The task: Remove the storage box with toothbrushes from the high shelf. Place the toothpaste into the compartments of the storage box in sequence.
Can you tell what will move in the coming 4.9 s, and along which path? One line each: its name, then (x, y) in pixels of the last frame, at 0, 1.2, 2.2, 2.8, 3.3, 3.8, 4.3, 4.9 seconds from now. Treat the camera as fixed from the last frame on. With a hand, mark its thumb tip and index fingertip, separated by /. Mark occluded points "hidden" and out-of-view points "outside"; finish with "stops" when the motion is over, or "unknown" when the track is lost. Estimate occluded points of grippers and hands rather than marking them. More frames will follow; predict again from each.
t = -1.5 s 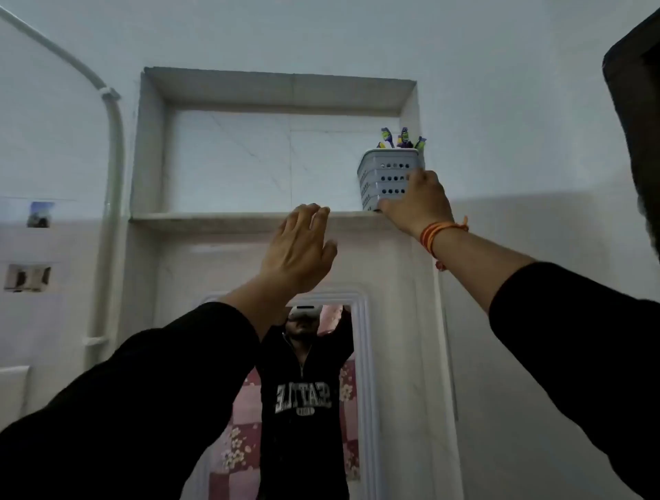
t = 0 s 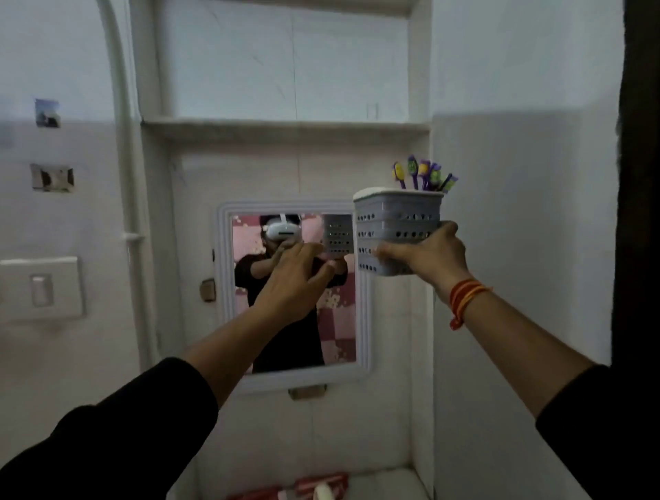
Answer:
gray storage box with toothbrushes: (398, 229) outside outside outside outside stops
red toothpaste tube: hidden (339, 488) (387, 483) (386, 490) (384, 497) (386, 489) (387, 487) (387, 483)
red toothpaste tube: (321, 481) (321, 481) hidden (336, 485) (355, 466) (376, 495) outside (389, 498)
left hand: (335, 260)/(326, 253) (349, 486)/(340, 477) (394, 461)/(383, 481) (332, 473)/(336, 470) (362, 459)/(356, 456) (373, 464)/(370, 466) outside outside
right hand: (375, 244)/(427, 229) outside outside outside outside outside outside outside

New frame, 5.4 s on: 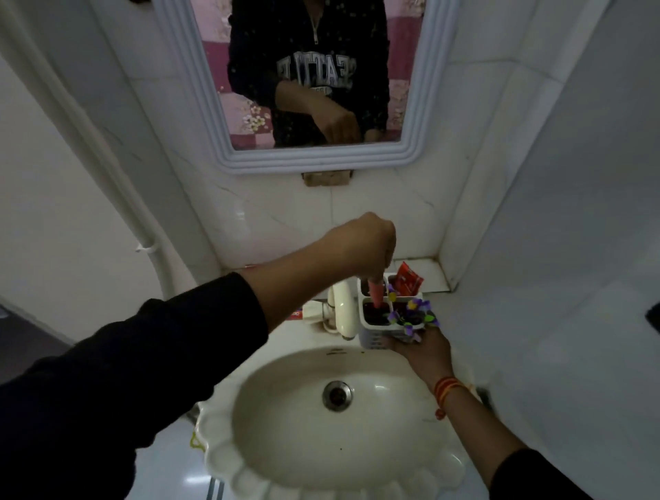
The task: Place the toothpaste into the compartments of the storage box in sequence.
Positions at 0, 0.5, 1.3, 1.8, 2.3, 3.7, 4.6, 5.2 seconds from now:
red toothpaste tube: (376, 293) (378, 319) (379, 319) (377, 320) stops
red toothpaste tube: (295, 314) (295, 314) (286, 302) (379, 298) (377, 314) stops
red toothpaste tube with white cap: (292, 274) (292, 274) (292, 274) hidden hidden (374, 286) (373, 288) (368, 290)
red toothpaste tube: (274, 266) (274, 266) (274, 266) hidden hidden hidden (303, 266) (380, 277)
left hand: (379, 280)/(381, 261) (344, 255)/(349, 251) (295, 306)/(285, 297) (380, 289)/(382, 270) (324, 258)/(324, 260) (379, 266)/(375, 265) (308, 268)/(294, 269) (386, 276)/(377, 264)

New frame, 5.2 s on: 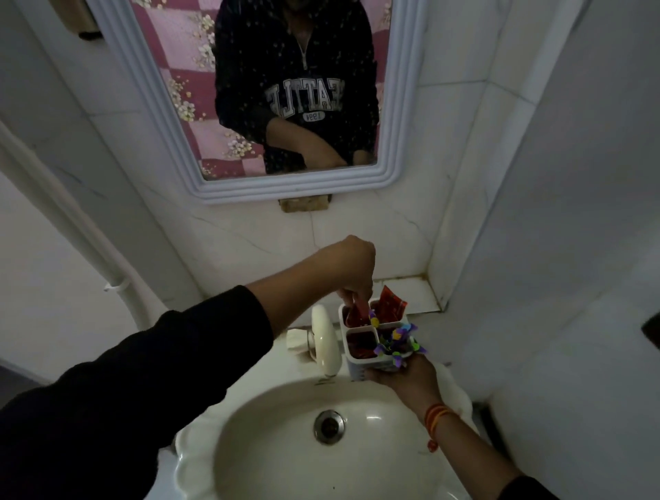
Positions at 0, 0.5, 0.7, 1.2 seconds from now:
gray storage box with toothbrushes: (374, 336) (375, 338) (378, 337) (412, 279)
red toothpaste tube: (392, 304) (392, 307) (394, 305) (429, 247)
red toothpaste tube: (386, 310) (386, 312) (388, 311) (423, 252)
red toothpaste tube: (361, 349) (361, 350) (363, 347) (401, 284)
red toothpaste tube: (361, 343) (361, 344) (364, 341) (400, 279)
red toothpaste tube with white cap: (353, 316) (357, 314) (359, 311) (397, 252)
red toothpaste tube: (361, 307) (364, 318) (366, 316) (403, 257)
left hand: (368, 304)/(358, 292) (359, 280)/(339, 288) (369, 282)/(349, 303) (389, 242)/(392, 255)
right hand: (370, 379)/(384, 348) (364, 378)/(381, 351) (370, 376)/(385, 346) (411, 308)/(421, 293)

